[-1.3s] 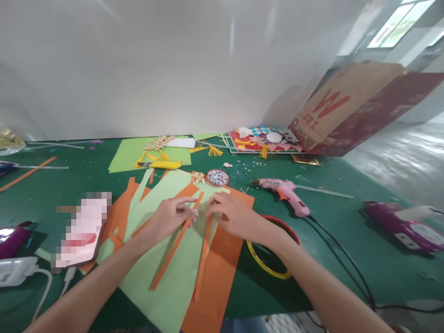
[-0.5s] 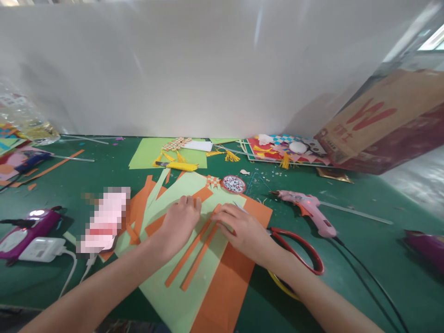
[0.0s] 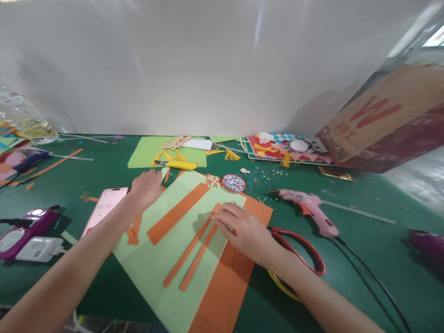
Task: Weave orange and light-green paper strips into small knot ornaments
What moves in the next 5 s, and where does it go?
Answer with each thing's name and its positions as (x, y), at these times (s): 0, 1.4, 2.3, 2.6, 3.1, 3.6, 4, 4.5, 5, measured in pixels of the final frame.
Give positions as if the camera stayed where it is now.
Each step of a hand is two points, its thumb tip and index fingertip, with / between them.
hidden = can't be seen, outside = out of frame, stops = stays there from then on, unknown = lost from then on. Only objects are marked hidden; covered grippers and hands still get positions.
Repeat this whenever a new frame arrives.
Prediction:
light-green paper strip: (148, 209) (220, 226) (219, 243) (221, 241) (229, 233) (218, 240) (215, 237) (216, 241) (210, 246)
left hand: (154, 183)/(160, 182) (226, 221)/(219, 215) (222, 215)/(220, 232) (224, 216)/(221, 234) (226, 218)/(216, 233) (231, 225)/(222, 231) (229, 221)/(221, 231) stops
right hand: (220, 218)/(211, 222) (217, 211)/(229, 227) (225, 213)/(224, 218) (226, 215)/(219, 213) (236, 200)/(230, 202) (220, 214)/(216, 212) (218, 214)/(219, 216) (222, 210)/(226, 214) (220, 212)/(225, 218)

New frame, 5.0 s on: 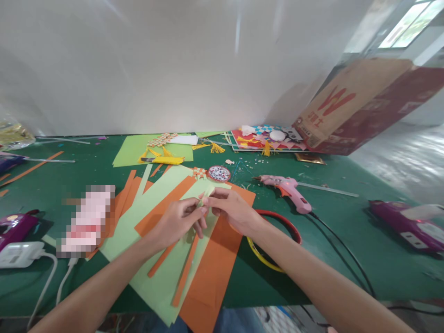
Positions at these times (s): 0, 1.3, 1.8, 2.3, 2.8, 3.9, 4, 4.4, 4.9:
light-green paper strip: (189, 225) (188, 234) (189, 235) (190, 235) (191, 236) (190, 237) (190, 237) (191, 235) (194, 232)
left hand: (211, 207)/(204, 219) (210, 207)/(208, 219) (210, 205)/(209, 219) (209, 207)/(205, 223) (210, 206)/(208, 221) (211, 206)/(209, 225) (210, 206)/(209, 224) (210, 208)/(208, 228) (211, 210)/(206, 229)
right hand: (202, 198)/(209, 205) (202, 197)/(206, 207) (203, 198)/(210, 206) (204, 196)/(207, 202) (204, 199)/(205, 205) (203, 198)/(204, 204) (203, 198)/(204, 203) (207, 192)/(209, 199) (205, 193)/(218, 203)

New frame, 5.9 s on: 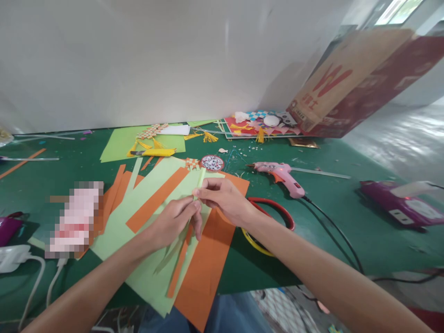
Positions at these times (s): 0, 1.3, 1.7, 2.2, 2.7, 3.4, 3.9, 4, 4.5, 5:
light-green paper strip: (190, 213) (195, 203) (196, 201) (197, 197) (199, 193) (200, 189) (201, 185) (203, 183) (203, 179) (204, 179)
right hand: (190, 194)/(204, 198) (196, 184)/(209, 191) (191, 193)/(205, 198) (194, 187)/(210, 194) (191, 192)/(206, 198) stops

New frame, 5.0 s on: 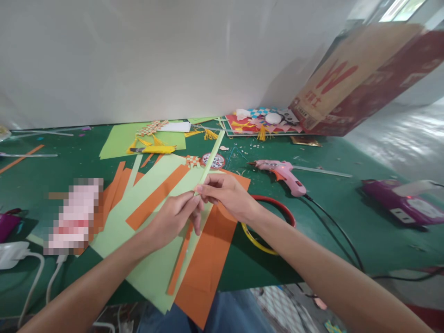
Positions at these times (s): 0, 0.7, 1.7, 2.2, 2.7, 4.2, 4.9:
light-green paper strip: (205, 176) (205, 174) (209, 169) (208, 165) (208, 164) (204, 160) (209, 156)

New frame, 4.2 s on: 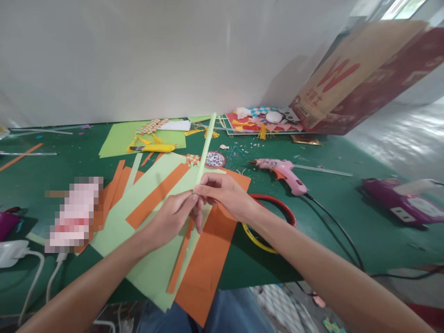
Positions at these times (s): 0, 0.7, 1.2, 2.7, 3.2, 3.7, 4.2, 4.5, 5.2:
light-green paper strip: (204, 158) (209, 154) (211, 153) (216, 150) (218, 149) (219, 150) (223, 151) stops
left hand: (197, 194)/(200, 213) (200, 197)/(200, 217) (198, 195)/(201, 214) (201, 195)/(201, 215) (198, 197)/(201, 214) (197, 198)/(202, 215) (197, 197)/(202, 215) (197, 198)/(195, 227) (189, 187)/(194, 206)

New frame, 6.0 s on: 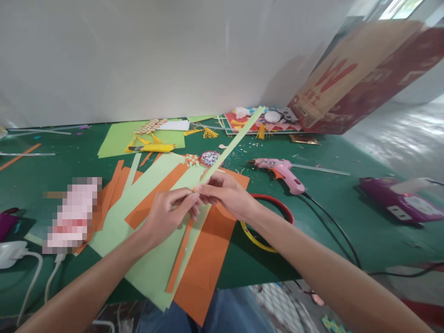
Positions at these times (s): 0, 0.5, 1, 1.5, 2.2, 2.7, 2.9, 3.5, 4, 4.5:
light-green paper strip: (228, 150) (235, 154) (218, 166) (205, 179) (199, 193) (194, 197) (194, 200) (191, 203) (190, 206) (186, 209)
right hand: (193, 189)/(206, 192) (195, 189)/(205, 192) (199, 183)/(208, 187) (197, 185)/(208, 189) (199, 182)/(213, 188) (197, 181)/(209, 188) (193, 186)/(207, 192) (192, 186)/(210, 194) (199, 178)/(213, 187) (192, 189)/(203, 192)

